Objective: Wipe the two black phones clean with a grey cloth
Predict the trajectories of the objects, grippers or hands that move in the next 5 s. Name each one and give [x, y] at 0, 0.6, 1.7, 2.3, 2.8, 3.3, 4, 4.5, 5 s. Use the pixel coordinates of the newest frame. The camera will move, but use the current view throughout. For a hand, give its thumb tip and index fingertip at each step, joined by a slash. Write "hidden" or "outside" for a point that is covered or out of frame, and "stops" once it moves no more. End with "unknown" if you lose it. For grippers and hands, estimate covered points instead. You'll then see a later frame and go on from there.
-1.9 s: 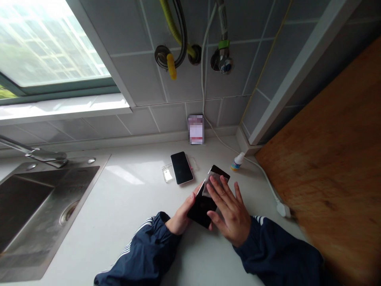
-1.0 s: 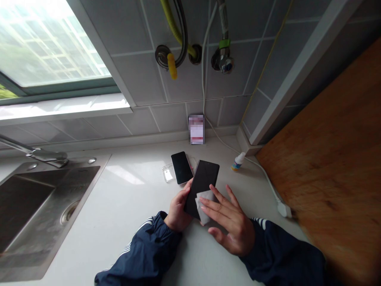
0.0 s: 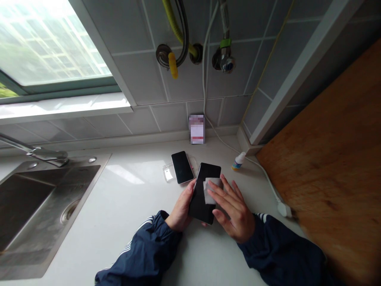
grey cloth: [213, 191] [213, 189] [214, 187] [213, 189] [210, 193] [213, 186] [210, 191] [220, 179] [215, 183]
right hand: [215, 211]/[208, 193] [215, 208]/[209, 189] [210, 214]/[207, 189] [207, 220]/[204, 192] [205, 228]/[200, 199] [210, 213]/[206, 190] [207, 222]/[202, 196] [216, 204]/[215, 180] [212, 209]/[209, 187]

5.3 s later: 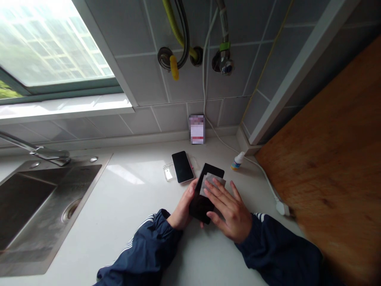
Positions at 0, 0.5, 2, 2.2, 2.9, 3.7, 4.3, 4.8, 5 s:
large black phone with square corners: [206, 194] [210, 198] [209, 201] [204, 195] [200, 189] [204, 193] [207, 202] [207, 202] [202, 199]
grey cloth: [212, 186] [218, 178] [219, 178] [211, 185] [203, 210] [204, 201] [220, 181] [228, 180] [228, 184]
left hand: [194, 187]/[205, 178] [199, 193]/[205, 180] [201, 194]/[210, 181] [195, 186]/[204, 177] [190, 182]/[199, 174] [187, 180]/[203, 176] [199, 191]/[209, 179] [197, 193]/[209, 179] [192, 194]/[201, 177]
right hand: [209, 211]/[204, 190] [213, 203]/[212, 180] [214, 204]/[212, 180] [206, 217]/[204, 189] [205, 235]/[198, 220] [205, 225]/[197, 207] [219, 195]/[213, 182] [232, 181]/[227, 177] [230, 181]/[226, 179]

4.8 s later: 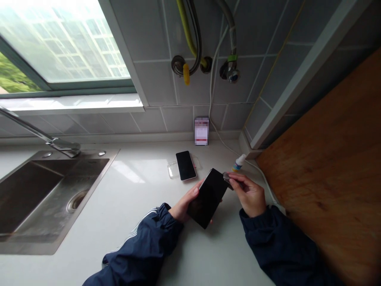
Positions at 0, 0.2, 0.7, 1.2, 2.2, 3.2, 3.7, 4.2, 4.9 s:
large black phone with square corners: [208, 198] [204, 196] [178, 195] [164, 188] [183, 198] [188, 200] [187, 198] [190, 202] [190, 202]
smaller black phone with rounded corners: [186, 165] [186, 165] [186, 165] [186, 166] [204, 193] [207, 194] [209, 194] stops
grey cloth: [229, 180] [228, 183] [219, 187] [223, 186] [230, 183] stops
left hand: [200, 188]/[211, 177] [195, 189]/[203, 175] [176, 190]/[178, 175] [164, 180]/[167, 169] [186, 193]/[175, 177] [184, 182]/[182, 181] [184, 184]/[184, 183] unknown
right hand: [232, 180]/[228, 176] [230, 180]/[227, 178] [209, 185]/[206, 182] [193, 174]/[193, 168] [220, 200]/[213, 202] [214, 189]/[213, 177] [210, 202]/[213, 176] [213, 194]/[216, 171] [211, 172]/[212, 169]

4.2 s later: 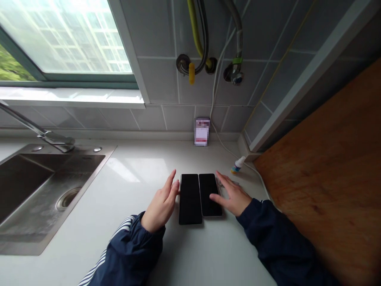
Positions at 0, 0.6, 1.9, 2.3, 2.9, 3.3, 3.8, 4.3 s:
smaller black phone with rounded corners: [210, 195] [210, 195] hidden [195, 193] [180, 184] [182, 185] [190, 194] [199, 205]
grey cloth: [228, 184] [228, 184] [228, 184] [228, 184] [228, 184] [230, 184] [230, 181] [213, 185]
right hand: [211, 195]/[215, 172] [210, 173]/[210, 169] unknown

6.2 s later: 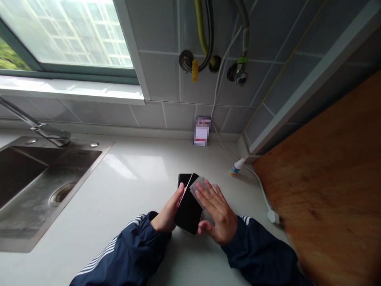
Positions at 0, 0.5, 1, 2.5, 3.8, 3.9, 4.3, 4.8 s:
smaller black phone with rounded corners: [191, 204] [188, 198] [193, 207] [195, 211] [189, 199] [189, 199] [188, 201] [188, 203]
grey cloth: [202, 191] [187, 212] [206, 188] [200, 193] [187, 212] [187, 212] [199, 195] [201, 192]
left hand: [185, 184]/[202, 189] [178, 180]/[198, 182] [191, 189]/[207, 197] [188, 188]/[207, 190] [179, 179]/[199, 185] [180, 180]/[199, 185] [185, 184]/[201, 192] [185, 184]/[202, 191]
right hand: [199, 229]/[196, 192] [190, 273]/[181, 220] [200, 216]/[203, 186] [195, 230]/[195, 193] [190, 273]/[181, 222] [189, 269]/[182, 222] [200, 227]/[193, 198] [199, 226]/[196, 193]

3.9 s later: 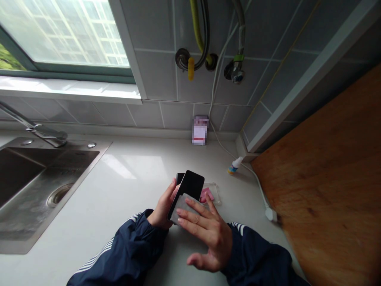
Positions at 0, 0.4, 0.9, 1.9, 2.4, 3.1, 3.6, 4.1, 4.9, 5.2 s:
smaller black phone with rounded corners: [186, 198] [186, 200] [186, 202] [188, 197] [194, 204] [189, 196] stops
grey cloth: [185, 211] [196, 194] [199, 191] [184, 213] [194, 195] [188, 205] [197, 193] [190, 200] [194, 192] [186, 204]
left hand: [178, 179]/[197, 184] [182, 183]/[199, 191] [182, 183]/[200, 190] [169, 177]/[194, 179] [177, 184]/[198, 183] [171, 179]/[192, 177] [173, 178]/[193, 177] [171, 178]/[192, 178] [172, 179]/[195, 180] [169, 178]/[192, 181]
right hand: [186, 268]/[179, 221] [197, 226]/[191, 197] [196, 224]/[194, 192] [178, 263]/[174, 220] [190, 230]/[188, 196] [180, 259]/[178, 211] [194, 227]/[191, 194] [186, 244]/[184, 204] [188, 227]/[188, 193] [183, 244]/[180, 207]

